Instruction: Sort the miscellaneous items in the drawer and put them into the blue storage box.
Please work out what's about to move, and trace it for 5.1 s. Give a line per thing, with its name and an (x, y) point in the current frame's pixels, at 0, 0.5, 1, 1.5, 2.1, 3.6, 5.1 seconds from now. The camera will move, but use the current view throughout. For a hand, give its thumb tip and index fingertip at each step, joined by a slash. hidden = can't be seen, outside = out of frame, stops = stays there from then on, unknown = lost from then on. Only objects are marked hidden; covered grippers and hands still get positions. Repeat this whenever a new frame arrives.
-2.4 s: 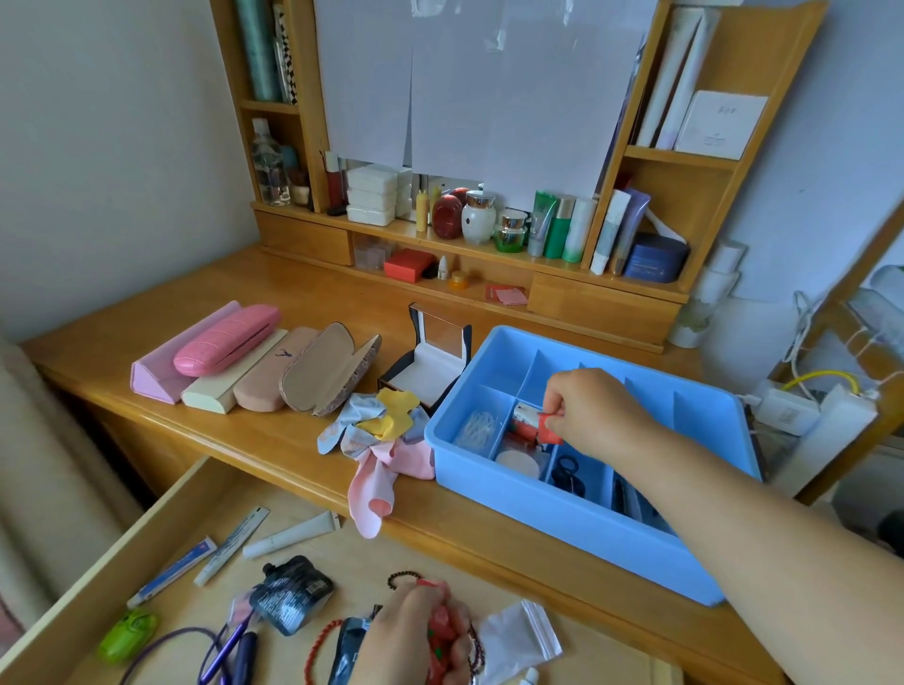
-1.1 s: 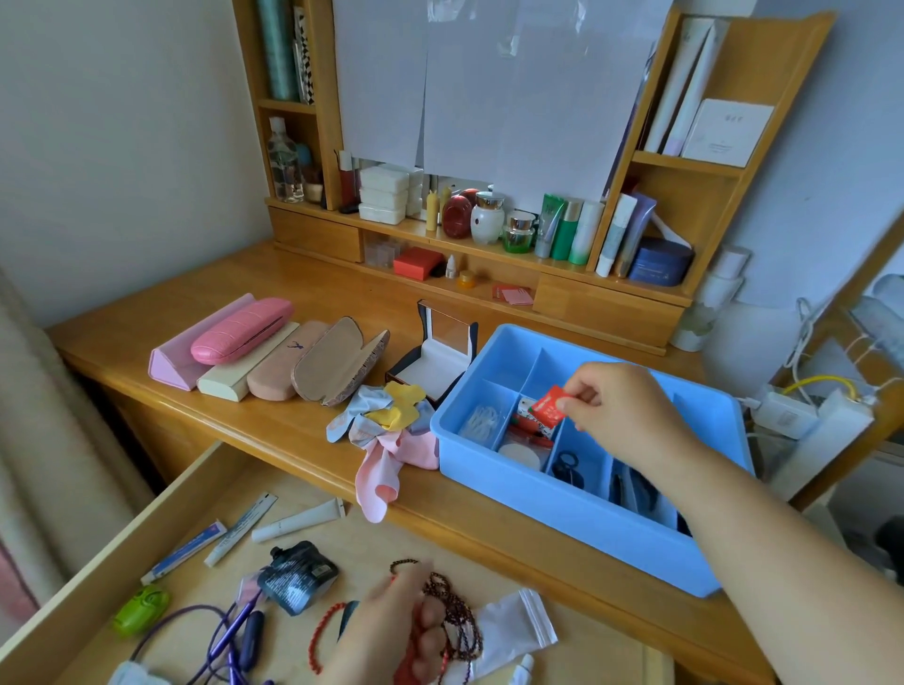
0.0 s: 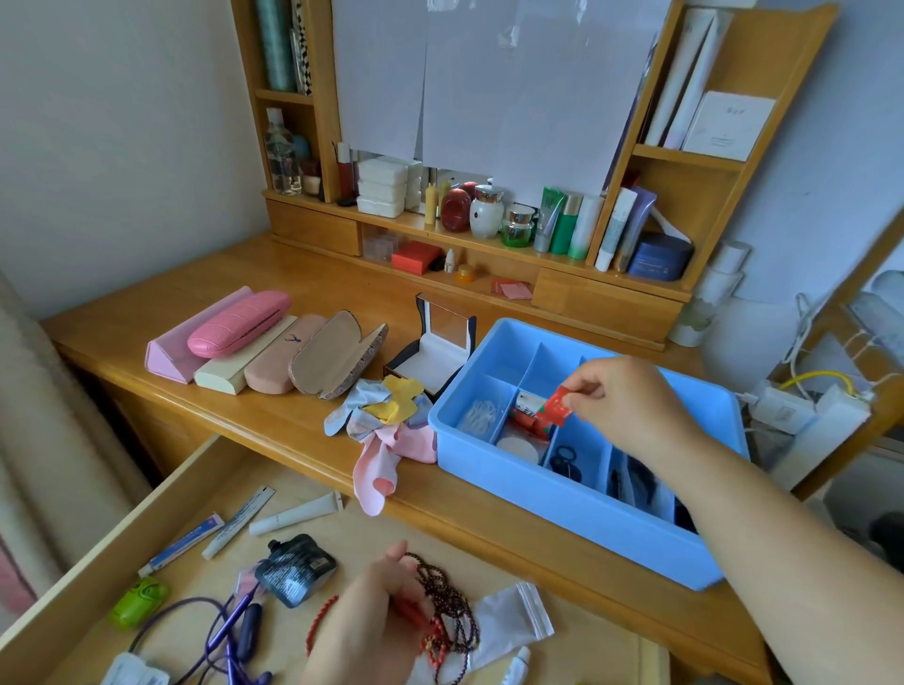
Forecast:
small red sachet: (558, 405) (523, 418) (529, 424) (529, 424) (529, 424) hidden hidden
small red sachet: (412, 616) (425, 566) (530, 467) (531, 420) (531, 422) (531, 422) hidden
small red sachet: hidden (406, 665) (392, 648) (379, 633) (453, 532) hidden hidden
teal packet: hidden hidden hidden hidden hidden outside (537, 408)
left hand: (404, 590)/(417, 537) (431, 596)/(453, 578) (467, 544)/(482, 548) (378, 623)/(393, 579) (451, 529)/(436, 496) outside outside/(331, 645)
right hand: (564, 393)/(555, 396) (544, 407)/(546, 417) (532, 468)/(535, 467) (548, 404)/(542, 409) (454, 545)/(457, 536) (486, 553)/(479, 556) (548, 402)/(552, 393)

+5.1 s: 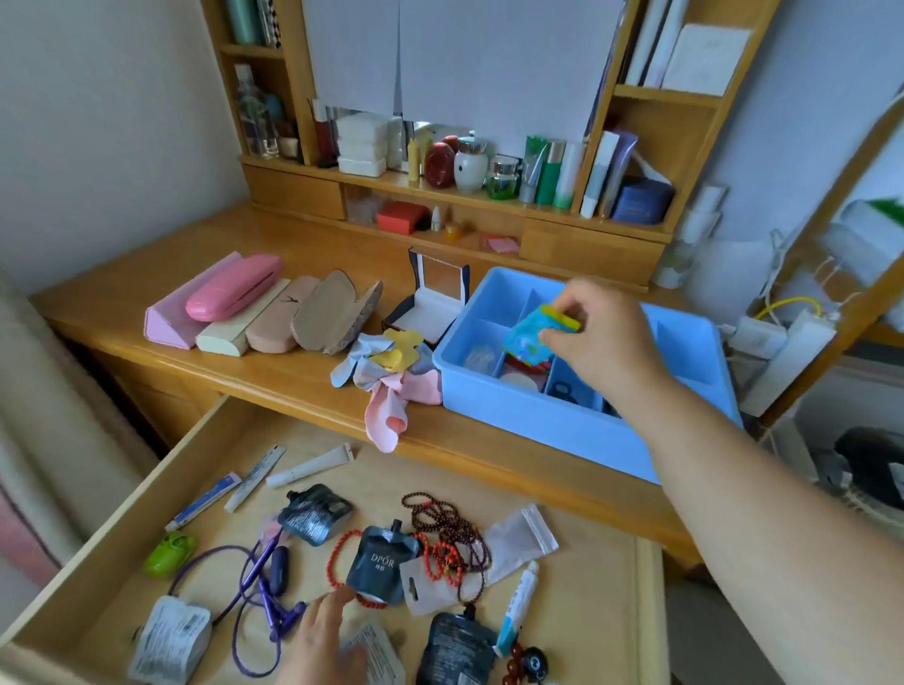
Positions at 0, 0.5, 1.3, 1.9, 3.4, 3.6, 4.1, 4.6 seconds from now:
teal packet: (537, 335) (518, 360) (524, 370) stops
translucent zip bag: (511, 542) (511, 542) (511, 542) (511, 542) (531, 580) (568, 567) (710, 385) (628, 402)
left hand: (362, 633)/(357, 573) (364, 586)/(346, 549) (370, 642)/(401, 606) (336, 652)/(351, 614) (500, 561)/(519, 589) (566, 588)/(565, 576) (495, 558)/(508, 529) (455, 624)/(471, 590)
right hand: (545, 333)/(549, 321) (521, 367)/(518, 360) (647, 441)/(645, 429) (637, 445)/(639, 423) (531, 576)/(511, 567) (544, 554)/(541, 561) (690, 362)/(680, 334) (635, 394)/(619, 395)

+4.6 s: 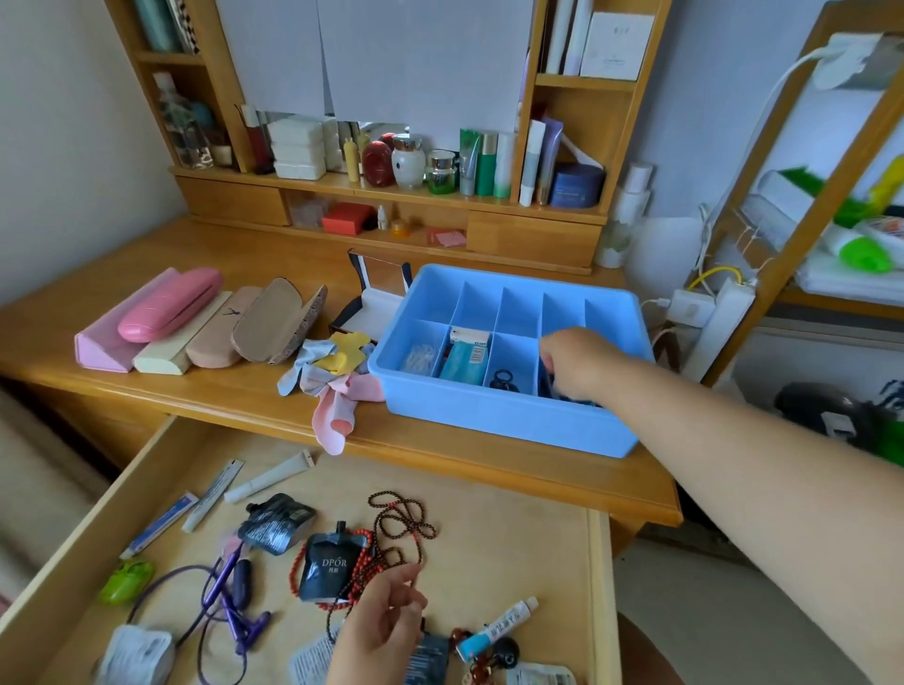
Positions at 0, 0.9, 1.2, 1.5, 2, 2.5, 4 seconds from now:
blue divided storage box: (514, 353) (511, 370) (581, 383) (566, 385) (561, 387) (558, 373) (530, 370)
translucent zip bag: (551, 381) (482, 324) stops
left hand: (414, 613)/(427, 578) (519, 418)/(529, 421) (512, 402)/(521, 406) (474, 363)/(458, 335) (486, 453)/(471, 406) (419, 426)/(418, 368) outside/(426, 620)
right hand: (571, 373)/(558, 375) (569, 291)/(568, 282) (654, 334)/(672, 343) (654, 394)/(650, 402) (587, 443)/(582, 449) (715, 390)/(705, 391) (495, 608)/(495, 599)

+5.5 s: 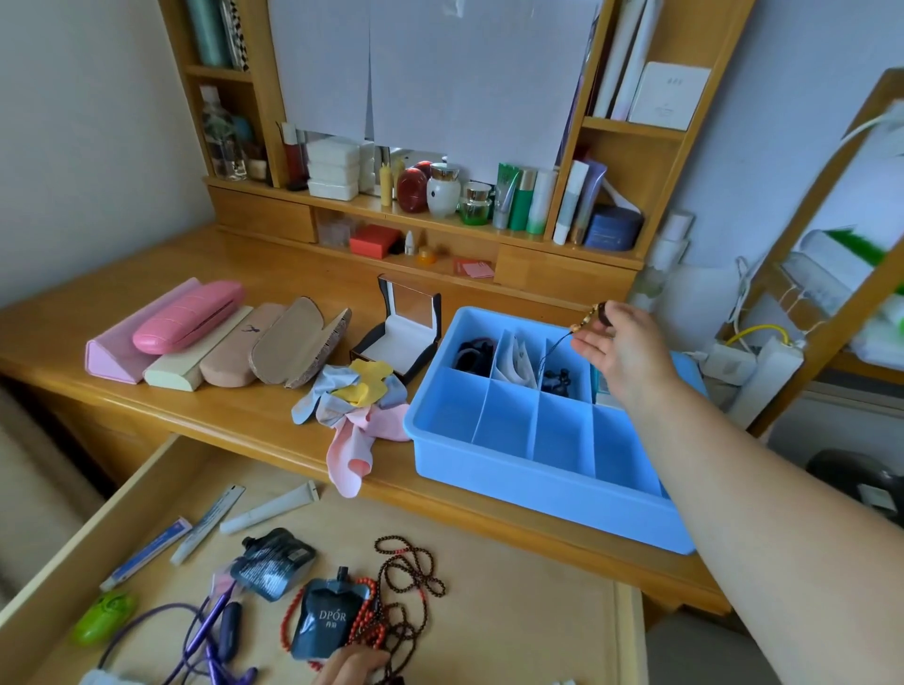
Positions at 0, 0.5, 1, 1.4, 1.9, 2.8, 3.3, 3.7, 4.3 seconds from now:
black ball keychain: (596, 315) (610, 309) (566, 381) stops
dark spouted pouch: outside outside outside outside outside (511, 672) (512, 673) (574, 572) hidden
dark spouted pouch with DPOR lettering: (328, 617) (328, 617) (328, 617) (328, 617) (328, 617) (328, 617) (344, 601) (453, 568) (663, 436)
right hand: (608, 303)/(601, 310) (623, 296)/(620, 296) (592, 360)/(576, 357) outside outside (496, 675)/(500, 664) outside/(503, 671) (574, 601)/(567, 568) (675, 471)/(690, 452)

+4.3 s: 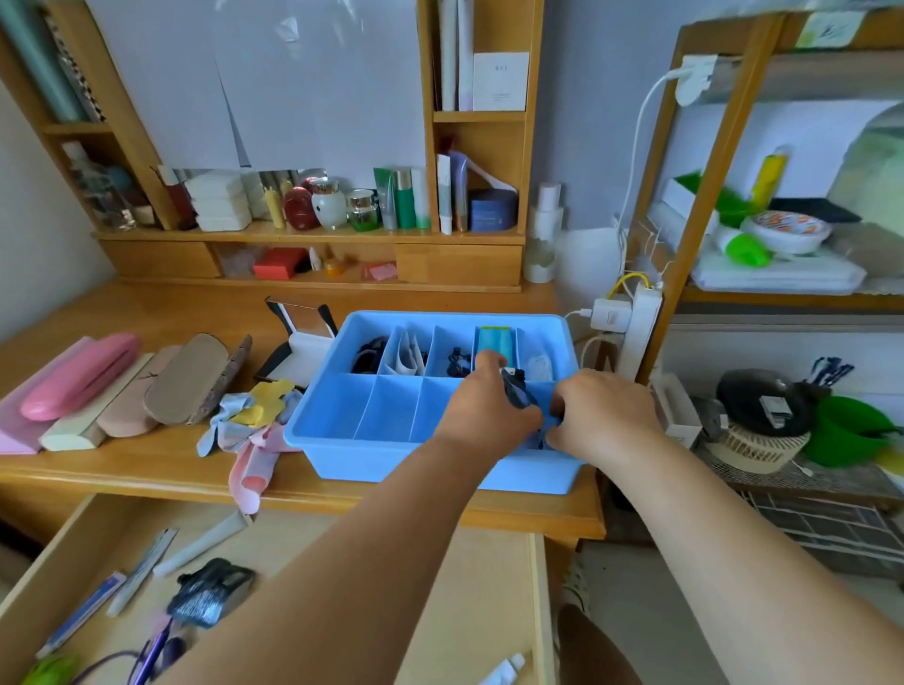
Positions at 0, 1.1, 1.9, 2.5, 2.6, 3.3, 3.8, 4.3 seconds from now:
dark spouted pouch with DPOR lettering: (520, 395) (535, 426) stops
crumpled dark spouted pouch: (210, 592) (210, 592) (354, 619) (569, 377) (558, 392) (550, 404) (544, 412) (544, 412)
left hand: (533, 408)/(509, 363) (185, 650)/(206, 599) (320, 616)/(342, 612) (455, 511)/(457, 438) (455, 513)/(457, 436) (448, 523)/(451, 439) outside outside
right hand: (540, 424)/(554, 404) outside/(381, 682) (349, 643)/(346, 597) (551, 360)/(570, 359) (539, 388)/(563, 384) (511, 390)/(514, 387) outside outside

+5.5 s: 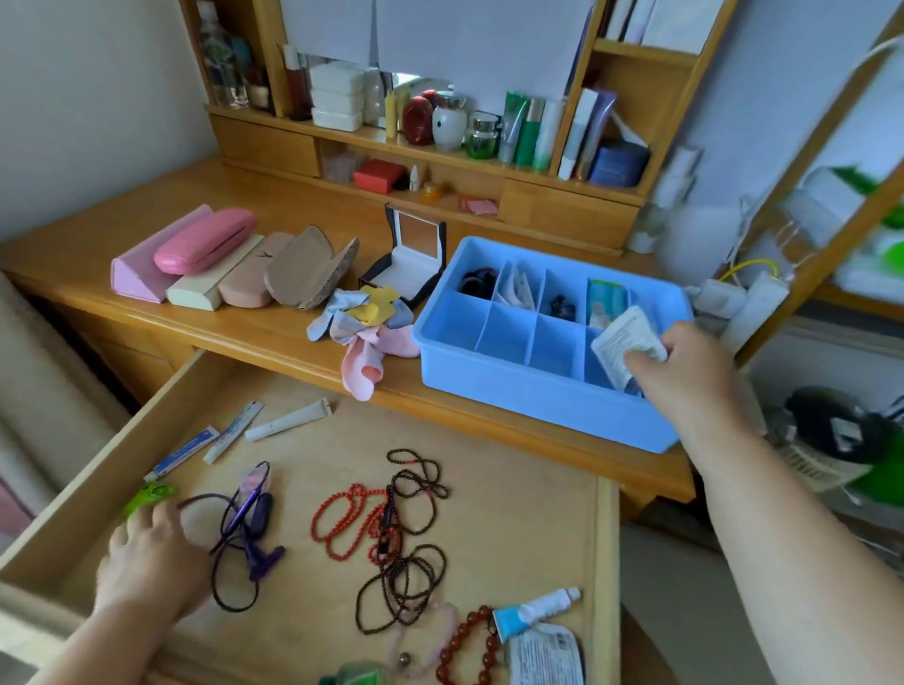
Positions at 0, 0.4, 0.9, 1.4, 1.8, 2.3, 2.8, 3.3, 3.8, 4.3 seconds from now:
white printed packet: (626, 346) (607, 359) (602, 372) stops
white printed packet: hidden hidden (356, 497) (628, 357) (599, 371) (615, 375) (593, 375) (598, 374) stops
white printed packet: (545, 657) (545, 657) (545, 657) (545, 657) (545, 657) (545, 657) (545, 657) (545, 657) (554, 681) (524, 543)
left hand: (198, 549)/(169, 501) (179, 556)/(166, 529) (352, 476)/(340, 433) (363, 546)/(360, 500) (352, 552)/(354, 503) (353, 564)/(357, 521) (358, 555)/(361, 513) (334, 542)/(338, 509) outside/(562, 643) (528, 557)/(545, 526)
right hand: (632, 348)/(651, 358) (601, 342)/(613, 351) (396, 513)/(386, 509) (624, 338)/(634, 339) (593, 344)/(606, 350) (587, 354)/(609, 355) (595, 342)/(610, 342) (594, 329)/(611, 348) (561, 605)/(536, 597) (555, 544)/(554, 509)

